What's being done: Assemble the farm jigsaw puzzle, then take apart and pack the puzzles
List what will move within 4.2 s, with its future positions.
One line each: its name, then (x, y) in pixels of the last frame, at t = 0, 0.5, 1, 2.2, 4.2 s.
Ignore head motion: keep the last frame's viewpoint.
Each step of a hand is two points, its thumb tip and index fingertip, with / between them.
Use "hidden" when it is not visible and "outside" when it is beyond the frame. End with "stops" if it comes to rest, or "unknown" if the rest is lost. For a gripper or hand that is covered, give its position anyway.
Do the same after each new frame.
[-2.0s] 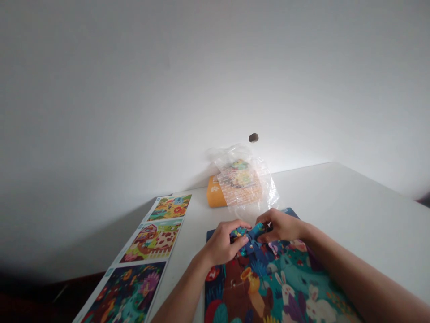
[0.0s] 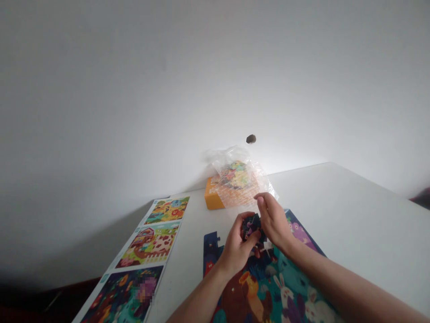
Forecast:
clear plastic bag: (245, 187) (245, 187) (245, 187) (236, 201) (201, 217)
handful of dark blue puzzle pieces: (252, 229) (250, 225) (252, 228) hidden (206, 222)
left hand: (261, 230)/(255, 216) (257, 231)/(254, 218) (257, 230)/(254, 217) (223, 208)/(222, 200) (192, 194)/(192, 203)
right hand: (261, 197)/(257, 198) (284, 233)/(293, 228) (296, 201)/(299, 214) (246, 190)/(242, 170) (215, 179)/(214, 185)

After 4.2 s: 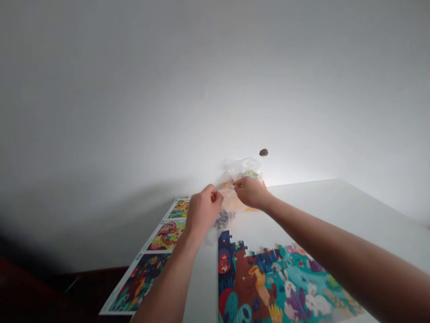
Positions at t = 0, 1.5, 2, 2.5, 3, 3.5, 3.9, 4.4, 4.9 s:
forest animal jigsaw puzzle: (279, 285) (273, 267) (271, 266) (267, 272) (268, 272) (264, 265) stops
clear plastic bag: (225, 212) (206, 249) stops
handful of dark blue puzzle pieces: (224, 219) (211, 239) stops
handful of colorful puzzle pieces: hidden hidden (292, 244) (279, 242) (279, 237) (269, 235) (268, 235) (264, 235) (261, 234)
left hand: (218, 194)/(218, 201) (285, 255)/(273, 235) (278, 254)/(275, 236) (276, 248)/(274, 241) (275, 241)/(275, 240) (265, 224)/(263, 228) (265, 225)/(264, 227) unknown
right hand: (237, 184)/(234, 189) (304, 259)/(318, 252) (307, 236)/(310, 244) (284, 238)/(285, 242) (291, 234)/(292, 241) (275, 224)/(278, 233) (280, 218)/(282, 226) (277, 239)/(279, 226) (291, 270)/(291, 274)

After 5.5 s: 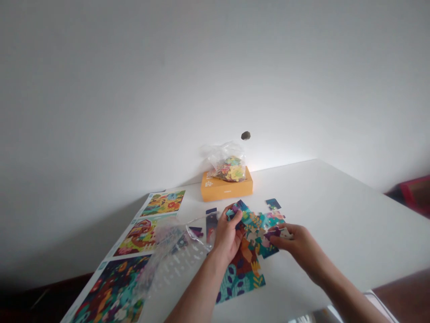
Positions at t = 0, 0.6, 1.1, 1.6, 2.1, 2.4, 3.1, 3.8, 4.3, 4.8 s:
handful of colorful puzzle pieces: (242, 216) (242, 217) (240, 215) (232, 211) (236, 211) (224, 211) (228, 212) (221, 211) (222, 210) (236, 211)
right hand: (269, 239)/(268, 239) (265, 223)/(268, 225) (261, 202)/(261, 211) (241, 208)/(241, 207) (248, 206)/(242, 200) (249, 247)/(248, 227) (237, 230)/(233, 206) (242, 263)/(243, 233) (242, 250)/(241, 233) (252, 200)/(254, 198)

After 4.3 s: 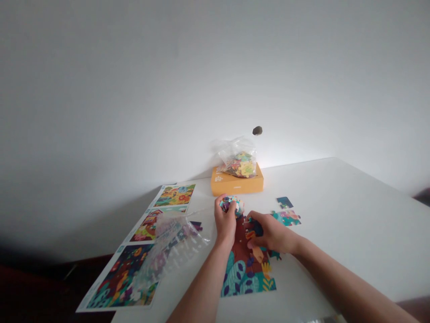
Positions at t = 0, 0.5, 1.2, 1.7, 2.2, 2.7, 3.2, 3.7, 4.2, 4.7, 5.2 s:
handful of colorful puzzle pieces: (231, 205) (246, 207) (243, 207) (242, 205) (237, 204) (227, 204) (230, 204) (220, 200) (237, 204) (235, 201) (224, 202)
dark blue corner puzzle piece: (284, 203) (284, 203) (284, 203) (284, 203) (284, 203) (284, 203) (284, 203) (261, 208) (260, 197) (258, 191) hidden
left hand: (233, 201)/(225, 195) (256, 211)/(248, 197) (252, 207)/(243, 194) (251, 207)/(240, 192) (243, 204)/(234, 190) (234, 201)/(228, 193) (240, 202)/(232, 194) (228, 197)/(219, 189) (245, 201)/(239, 194) (243, 200)/(237, 190) (229, 200)/(222, 190)
right hand: (252, 246)/(250, 229) (263, 197)/(265, 195) (265, 193)/(267, 192) (270, 189)/(268, 189) (276, 217)/(281, 192) (264, 220)/(267, 203) (262, 206)/(266, 206) (260, 232)/(256, 204) (250, 208)/(254, 198) (258, 191)/(256, 186) (268, 236)/(271, 223)

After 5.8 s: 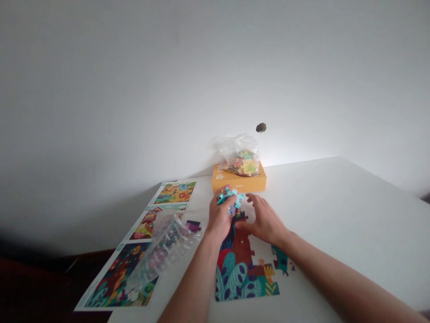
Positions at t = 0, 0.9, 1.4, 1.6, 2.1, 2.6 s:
forest animal jigsaw puzzle: (242, 266) (263, 255) stops
handful of colorful puzzle pieces: (230, 199) (228, 201) (236, 207) (238, 208) (242, 210) (231, 201)
left hand: (237, 196)/(228, 186) (231, 195)/(231, 194) (242, 202)/(241, 201) (244, 204)/(242, 200) (246, 205)/(246, 202) (234, 195)/(231, 194)
right hand: (238, 225)/(243, 199) (255, 226)/(244, 199) (255, 217)/(247, 198) (251, 215)/(247, 195) (251, 198)/(253, 201) (263, 245)/(260, 220)

